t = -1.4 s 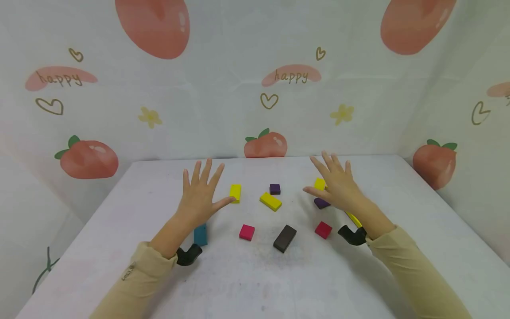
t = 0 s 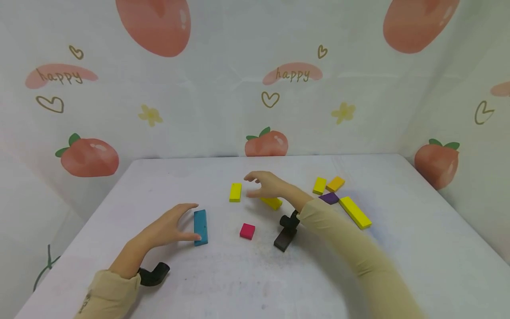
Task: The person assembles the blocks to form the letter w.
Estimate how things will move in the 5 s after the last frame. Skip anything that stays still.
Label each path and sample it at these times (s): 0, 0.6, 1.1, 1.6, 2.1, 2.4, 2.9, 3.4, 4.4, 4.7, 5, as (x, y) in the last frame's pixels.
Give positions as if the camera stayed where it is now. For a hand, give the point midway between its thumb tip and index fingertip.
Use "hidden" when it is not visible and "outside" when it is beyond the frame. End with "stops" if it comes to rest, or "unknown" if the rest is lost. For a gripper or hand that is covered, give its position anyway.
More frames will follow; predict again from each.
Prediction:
long blue block: (201, 227) (201, 227) (201, 227) (202, 227) (207, 222) (215, 218) (227, 218) (232, 216) stops
short yellow block: (236, 192) (236, 192) (235, 192) (235, 192) (235, 192) (235, 193) (236, 191) (236, 191) (235, 190) (228, 189) (226, 190)
left hand: (195, 223) (195, 228) (196, 229) (196, 229) (202, 226) (211, 223) (222, 222) (227, 221) stops
right hand: (243, 188) (233, 191) (232, 192) (232, 192) (232, 192) (232, 192) (232, 192) (232, 192) (230, 189) (225, 188) (223, 189)

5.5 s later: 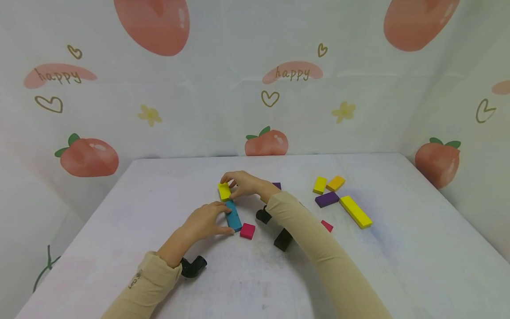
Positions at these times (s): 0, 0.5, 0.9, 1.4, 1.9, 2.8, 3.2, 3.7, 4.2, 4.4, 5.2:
right hand: (222, 191) (223, 188) (222, 190) (222, 191) (221, 191) (235, 196) (241, 214) (242, 227) (243, 232) stops

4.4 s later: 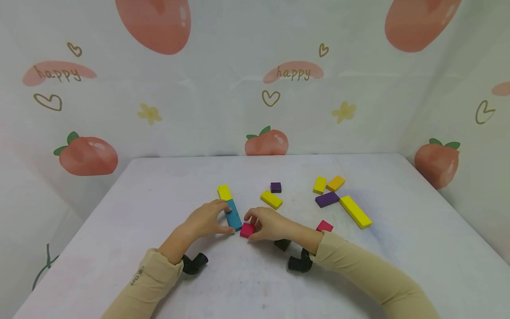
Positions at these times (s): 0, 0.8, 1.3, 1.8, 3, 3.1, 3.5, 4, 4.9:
right hand: (243, 232) (246, 234) (245, 235) (244, 235) (267, 201) stops

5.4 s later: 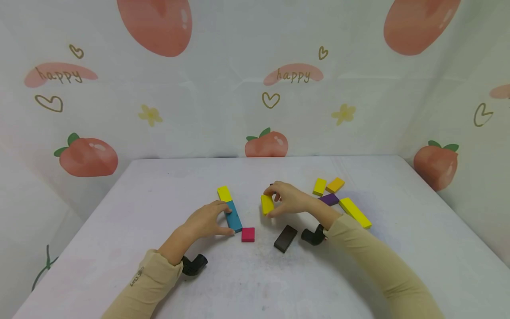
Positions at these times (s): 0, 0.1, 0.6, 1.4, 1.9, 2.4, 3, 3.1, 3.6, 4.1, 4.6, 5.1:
medium yellow block: (267, 204) (267, 205) (265, 208) (263, 214) (263, 216) (263, 220) stops
right hand: (263, 207) (263, 207) (260, 212) (259, 217) (258, 219) (259, 219) (260, 221) (260, 221) (259, 221) (263, 217) (274, 227) (277, 238)

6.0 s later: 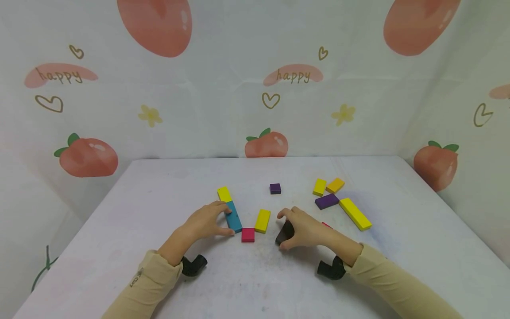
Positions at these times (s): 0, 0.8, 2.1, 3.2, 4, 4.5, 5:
dark brown block: (285, 233) (284, 217) (270, 199) stops
right hand: (277, 235) (278, 218) (264, 199) (264, 199) (265, 199) (274, 186) (277, 187)

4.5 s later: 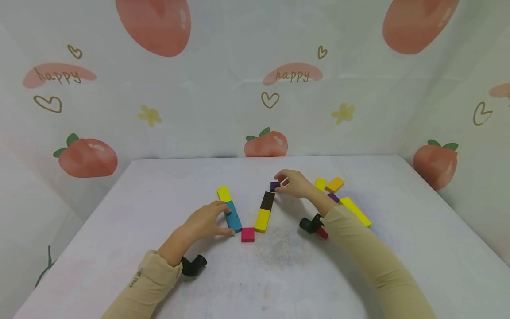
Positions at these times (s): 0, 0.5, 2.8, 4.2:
right hand: (273, 186) (276, 187) (280, 192) (295, 190)

